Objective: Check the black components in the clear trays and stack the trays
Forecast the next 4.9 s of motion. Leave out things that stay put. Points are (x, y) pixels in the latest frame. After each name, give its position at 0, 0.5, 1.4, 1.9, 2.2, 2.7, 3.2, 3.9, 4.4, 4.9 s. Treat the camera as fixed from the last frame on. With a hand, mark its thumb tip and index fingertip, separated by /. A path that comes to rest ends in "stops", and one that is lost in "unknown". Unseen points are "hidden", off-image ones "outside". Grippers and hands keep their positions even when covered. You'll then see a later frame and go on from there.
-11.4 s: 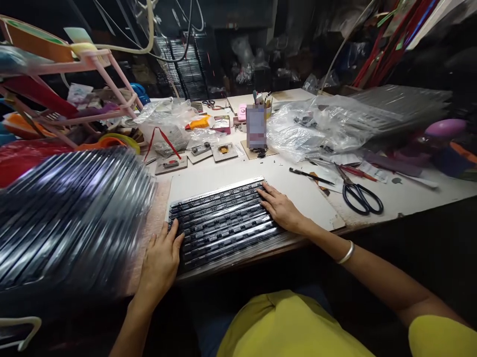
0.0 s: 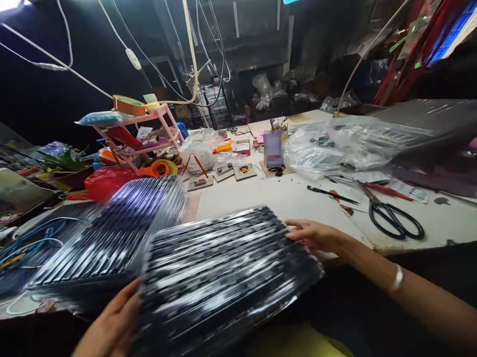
clear tray of black components: (224, 276) (258, 229) (257, 223) stops
left hand: (141, 288)/(146, 274) (218, 233)/(214, 229) (209, 231)/(203, 217) unknown
right hand: (289, 237)/(279, 231) (300, 216)/(306, 219) (300, 209)/(295, 199) (307, 235)/(296, 228) (288, 261)/(283, 232) (280, 262)/(275, 238) (282, 256)/(277, 240) (271, 263)/(263, 248) (279, 259)/(269, 247) (266, 265)/(259, 247)

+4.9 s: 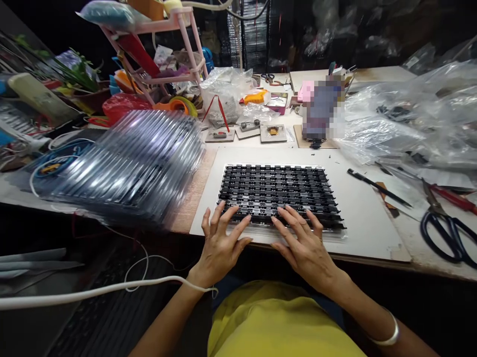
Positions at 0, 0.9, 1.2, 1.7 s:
left hand: (243, 234)/(247, 217) (218, 209)/(218, 190) (219, 209)/(217, 190) (217, 208)/(213, 192)
right hand: (277, 239)/(274, 219) (354, 197)/(331, 180) (333, 180)/(310, 164) (361, 201)/(345, 189)

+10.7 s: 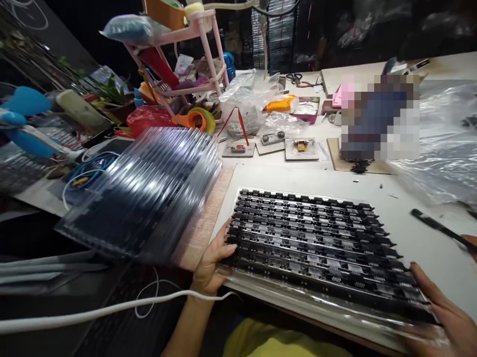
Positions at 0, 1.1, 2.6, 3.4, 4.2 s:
clear tray of black components: (313, 250) (299, 239) (306, 227) (304, 226) (298, 222)
left hand: (237, 245)/(237, 215) (233, 230)/(228, 213) (236, 242)/(234, 214) (234, 240)/(232, 214) (261, 249)/(265, 242)

